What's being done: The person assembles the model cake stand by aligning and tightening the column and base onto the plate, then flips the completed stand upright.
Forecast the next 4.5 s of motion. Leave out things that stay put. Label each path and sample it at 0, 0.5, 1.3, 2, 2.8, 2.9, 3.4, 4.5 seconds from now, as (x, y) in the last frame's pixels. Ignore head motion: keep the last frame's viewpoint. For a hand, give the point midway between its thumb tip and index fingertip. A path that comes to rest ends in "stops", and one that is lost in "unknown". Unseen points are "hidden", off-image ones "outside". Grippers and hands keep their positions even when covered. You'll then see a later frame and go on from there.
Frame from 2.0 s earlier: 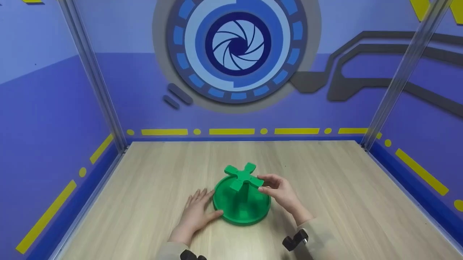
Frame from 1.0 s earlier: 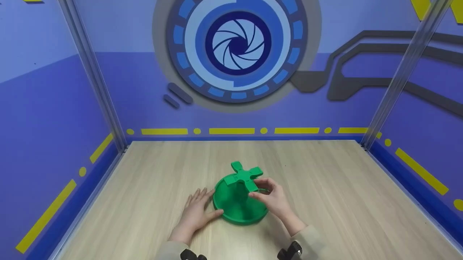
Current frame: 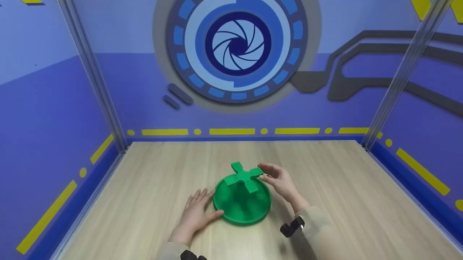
right hand: (262, 173) (263, 175) (261, 184) (257, 189) (261, 183) (264, 179) (263, 172) (262, 181)

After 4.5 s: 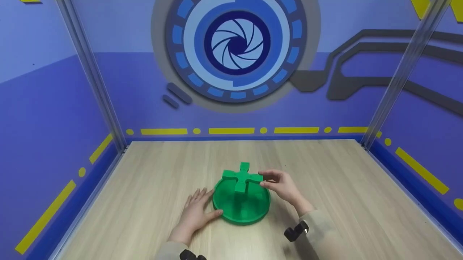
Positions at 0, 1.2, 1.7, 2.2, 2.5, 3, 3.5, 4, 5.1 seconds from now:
right hand: (262, 180) (254, 190) (249, 192) (253, 190) (261, 179) (261, 174) (260, 178) (258, 184) (249, 192)

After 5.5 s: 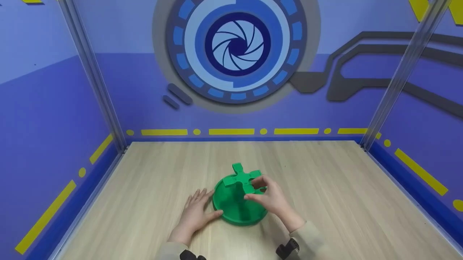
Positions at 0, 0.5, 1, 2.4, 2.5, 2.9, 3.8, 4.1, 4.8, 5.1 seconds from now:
right hand: (251, 191) (263, 174) (259, 175) (258, 186) (258, 187) (255, 189) (249, 192) (255, 187) (260, 174) (260, 175)

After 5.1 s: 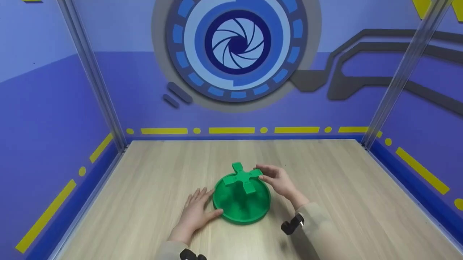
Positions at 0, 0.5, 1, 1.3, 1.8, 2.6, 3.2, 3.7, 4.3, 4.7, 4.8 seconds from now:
right hand: (260, 174) (260, 179) (258, 184) (258, 186) (257, 187) (256, 188) (260, 187) (268, 194) (267, 203) stops

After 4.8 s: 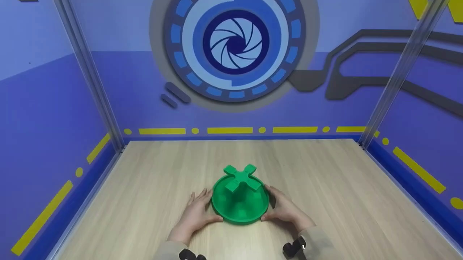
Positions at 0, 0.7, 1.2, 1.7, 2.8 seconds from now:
green cross-shaped base with column: (242, 176) (244, 172) (244, 162) (242, 154) hidden
round green plate: (240, 199) (242, 194) (241, 190) (243, 185) hidden
left hand: (221, 206) (221, 200) (215, 192) (216, 188) unknown
right hand: (265, 204) (266, 199) (267, 196) (271, 183) unknown

